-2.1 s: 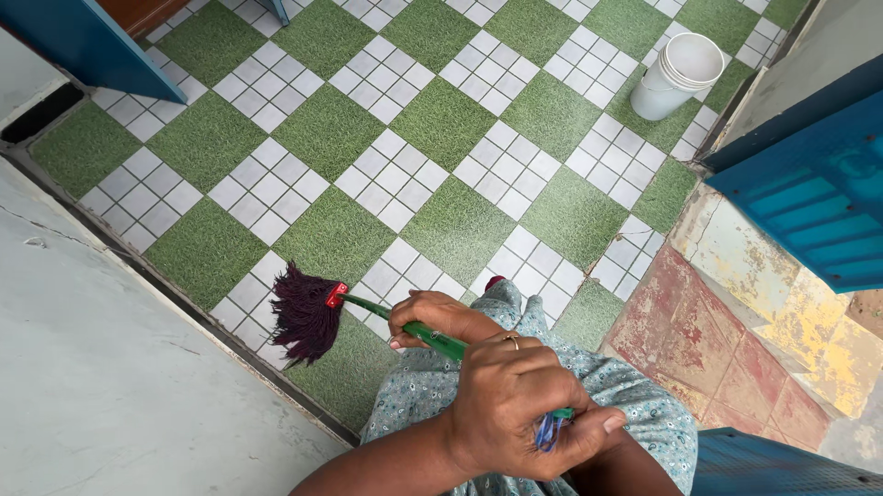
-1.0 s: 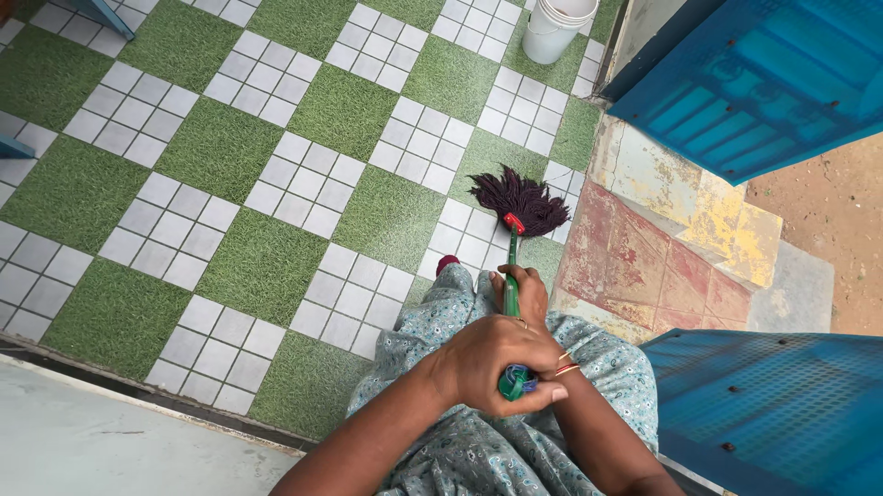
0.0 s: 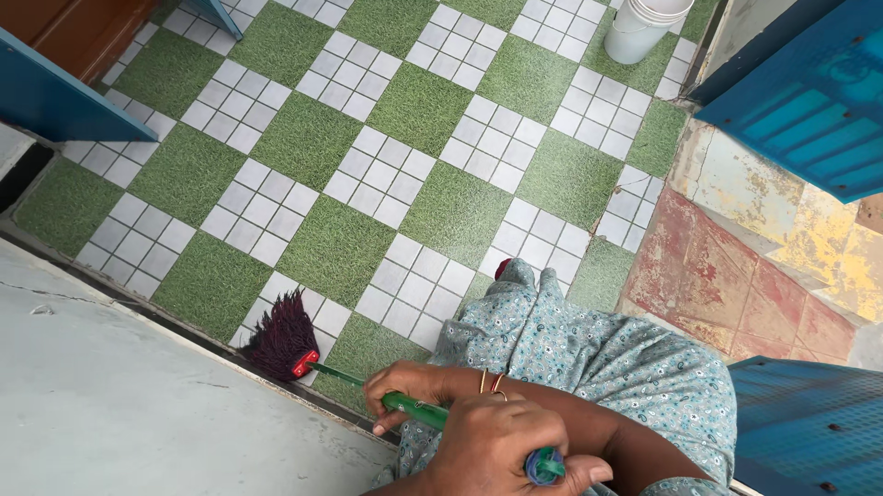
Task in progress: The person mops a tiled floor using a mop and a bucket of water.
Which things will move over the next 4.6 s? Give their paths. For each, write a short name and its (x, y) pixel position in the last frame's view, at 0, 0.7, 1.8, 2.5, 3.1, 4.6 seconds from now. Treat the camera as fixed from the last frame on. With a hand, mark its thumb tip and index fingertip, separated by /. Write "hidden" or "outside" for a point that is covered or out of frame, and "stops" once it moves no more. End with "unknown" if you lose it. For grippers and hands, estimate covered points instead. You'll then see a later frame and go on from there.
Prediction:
green-handled mop with dark purple strings: (364, 384) (470, 203) (648, 249) (656, 259) (633, 196) (627, 224)
left hand: (603, 487)/(546, 464) (642, 320)/(595, 316) (663, 392)/(635, 367) (748, 473)/(669, 427) (644, 320)/(612, 315) (621, 310)/(610, 291)
right hand: (376, 435)/(385, 413) (451, 238)/(463, 232) (561, 255)/(582, 264) (576, 251)/(584, 267) (613, 256)/(587, 250) (672, 381)/(690, 371)

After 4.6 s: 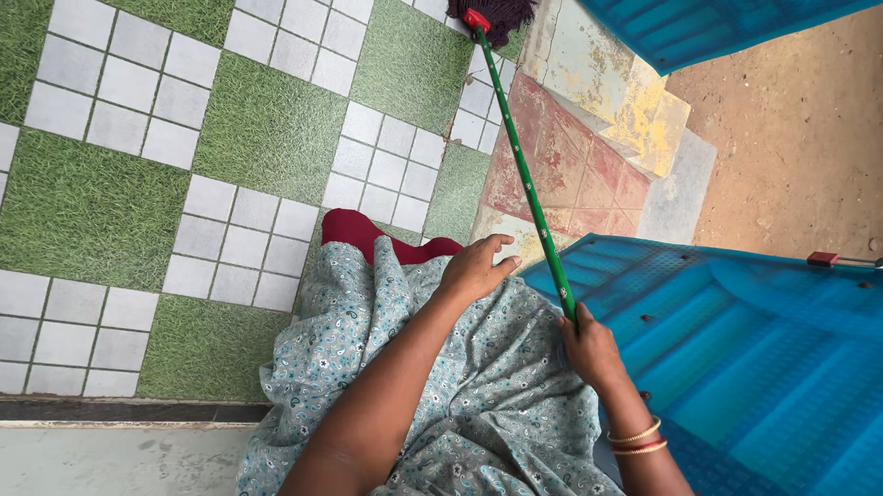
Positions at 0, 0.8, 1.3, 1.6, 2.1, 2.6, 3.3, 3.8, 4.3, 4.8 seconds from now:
green-handled mop with dark purple strings: (520, 163) (489, 92) (493, 74) (477, 171) (458, 134) (463, 18) (473, 211) (451, 113) outside (440, 128)
left hand: (518, 260)/(507, 239) (525, 259)/(516, 239) (521, 250)/(509, 229) (521, 244)/(511, 222) (525, 245)/(517, 225) (526, 244)/(516, 223) (517, 241)/(517, 227) (524, 237)/(521, 224) (508, 217)/(493, 181) (506, 202)/(490, 174)
right hand: (563, 319)/(577, 305) (531, 236)/(539, 232) (522, 210)/(538, 205) (563, 379)/(577, 345) (551, 326)/(567, 298) (491, 158)/(507, 155) (561, 361)/(577, 334) (552, 290)/(563, 268) (486, 111)/(498, 104) (535, 332)/(549, 294)

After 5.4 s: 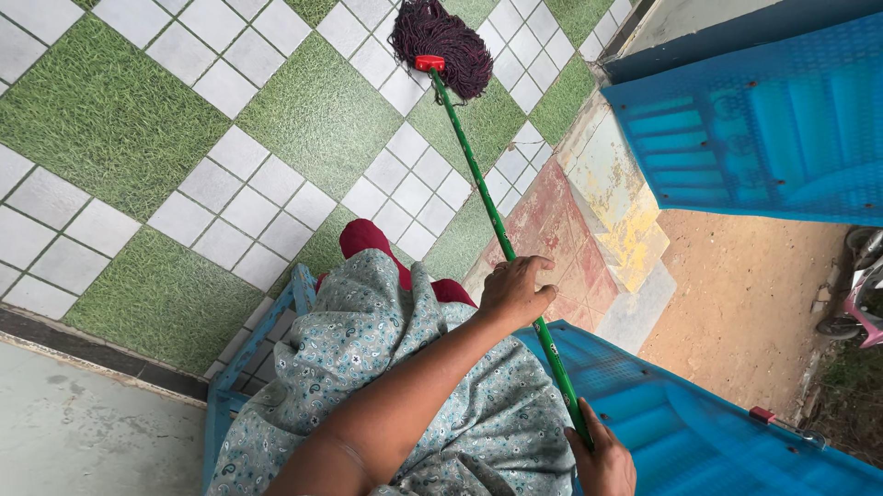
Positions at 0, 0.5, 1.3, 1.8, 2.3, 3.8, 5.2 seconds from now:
green-handled mop with dark purple strings: (490, 207) (514, 59) (481, 214) (484, 232) (478, 83) (476, 215) (451, 106)
left hand: (552, 288)/(545, 261) (555, 267)/(542, 242) (550, 267)/(541, 261) (559, 273)/(550, 267) (562, 242)/(542, 205) (546, 373)/(568, 337) (515, 296)/(480, 235)
right hand: (567, 432)/(584, 399) (539, 196)/(555, 173) (532, 427)/(549, 387) (575, 419)/(586, 390) (551, 256)/(558, 234) (542, 371)/(534, 312) (413, 130)/(426, 126)

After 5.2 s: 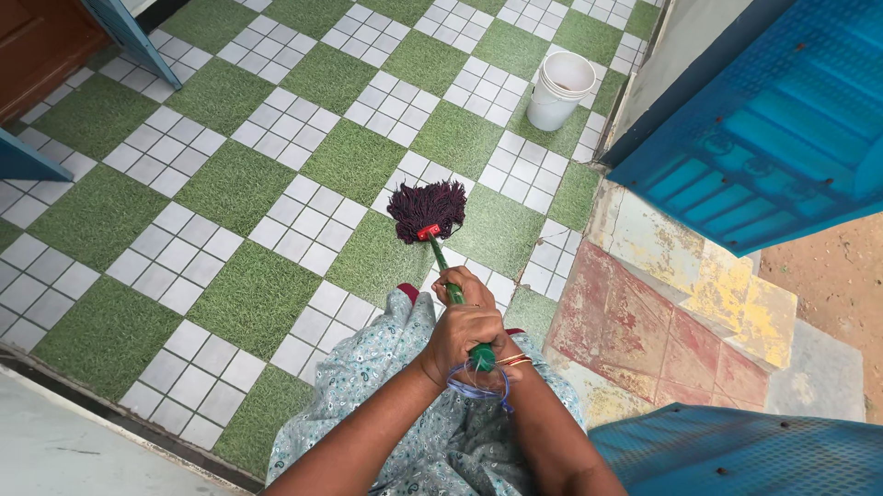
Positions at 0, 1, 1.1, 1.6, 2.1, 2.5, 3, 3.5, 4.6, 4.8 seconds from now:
green-handled mop with dark purple strings: (444, 269) (466, 230) (447, 222) (458, 218) (452, 226) (453, 207) (457, 209) (451, 197) (474, 217) (481, 230)
left hand: (516, 381)/(484, 346) (494, 357)/(483, 331) (485, 316)/(471, 304) (505, 317)/(470, 270) (493, 328)/(467, 304) (495, 305)/(486, 275) (505, 312)/(506, 290) (492, 284)/(502, 282) (524, 320)/(535, 323) (540, 355)/(543, 359)
right hand: (434, 289)/(443, 283) (455, 281)/(456, 269) (471, 273)/(451, 272) (484, 283)/(468, 290) (477, 326)/(470, 309) (475, 304)/(472, 282) (482, 311)/(473, 296) (479, 281)/(457, 279) (482, 318)/(469, 315) (485, 337)/(471, 334)

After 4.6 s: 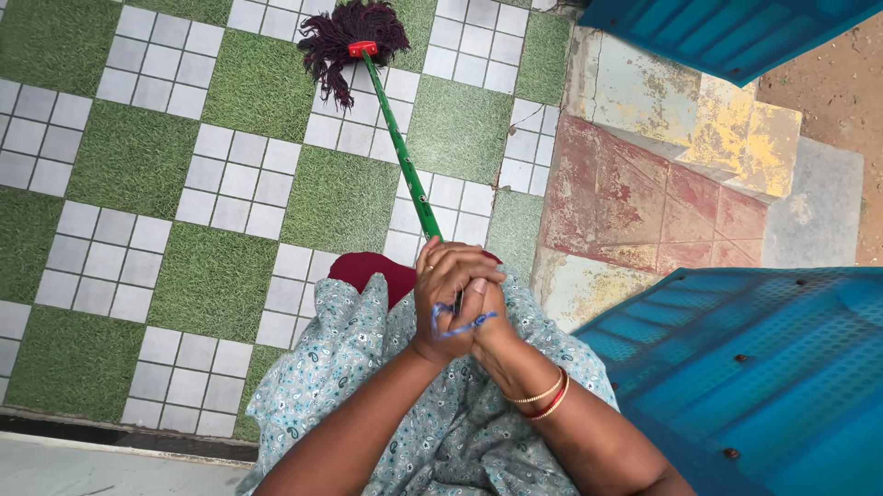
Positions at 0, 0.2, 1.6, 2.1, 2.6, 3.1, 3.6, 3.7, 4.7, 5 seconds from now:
green-handled mop with dark purple strings: (397, 142) (407, 164) (425, 180) (429, 215) (455, 190) (460, 163) (480, 154) (482, 154) (492, 212) (485, 216)
left hand: (480, 283)/(495, 279) (501, 340)/(507, 337) (534, 379)/(490, 365) (493, 480)/(478, 464) (509, 495)/(498, 490) (502, 301)/(480, 303) (567, 321)/(542, 242) (550, 274)/(518, 224) (519, 244)/(503, 219) (528, 252)/(514, 225)
right hand: (446, 253)/(430, 252) (450, 280)/(435, 279) (415, 231)/(422, 221) (414, 257)/(423, 256) (431, 226)/(433, 230) (454, 240)/(456, 202) (513, 274)/(498, 262) (522, 257)/(508, 258) (596, 380)/(611, 348) (589, 386)/(599, 351)

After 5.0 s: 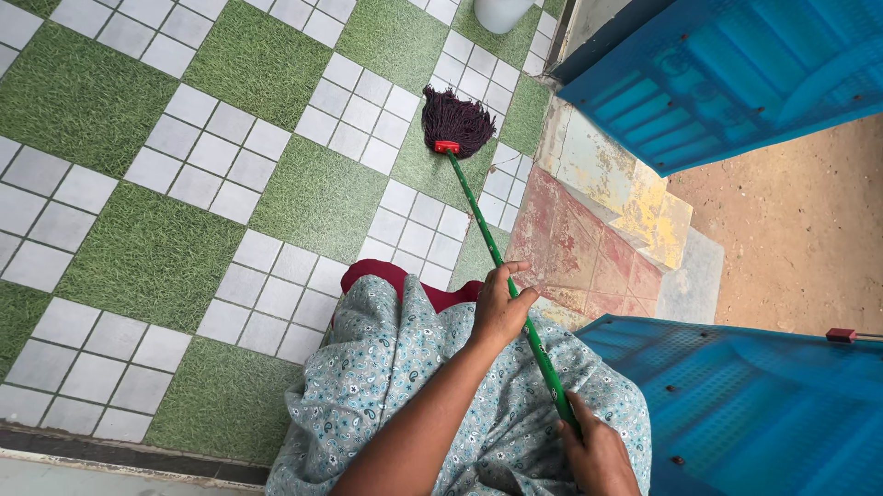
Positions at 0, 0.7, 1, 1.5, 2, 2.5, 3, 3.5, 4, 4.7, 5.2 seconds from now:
green-handled mop with dark purple strings: (494, 251) (506, 139) (499, 196) (494, 253) (494, 159) (495, 174) (508, 228) (487, 175) (483, 156) (498, 269) (498, 143)
left hand: (533, 290)/(521, 264) (531, 284)/(518, 264) (531, 282)/(520, 259) (528, 282)/(520, 260) (530, 281)/(519, 262) (530, 279)/(520, 258) (562, 318)/(573, 288) (509, 268)/(500, 254) (503, 265)/(490, 256) (533, 284)/(512, 265) (505, 255)/(506, 246)
right hand: (561, 425)/(571, 393) (525, 227)/(533, 223) (537, 338)/(552, 312) (559, 433)/(569, 392) (519, 267)/(527, 247) (529, 319)/(542, 293) (551, 382)/(566, 334) (499, 303)/(513, 275) (496, 265)/(505, 248) (551, 448)/(561, 417) (508, 244)/(525, 228)

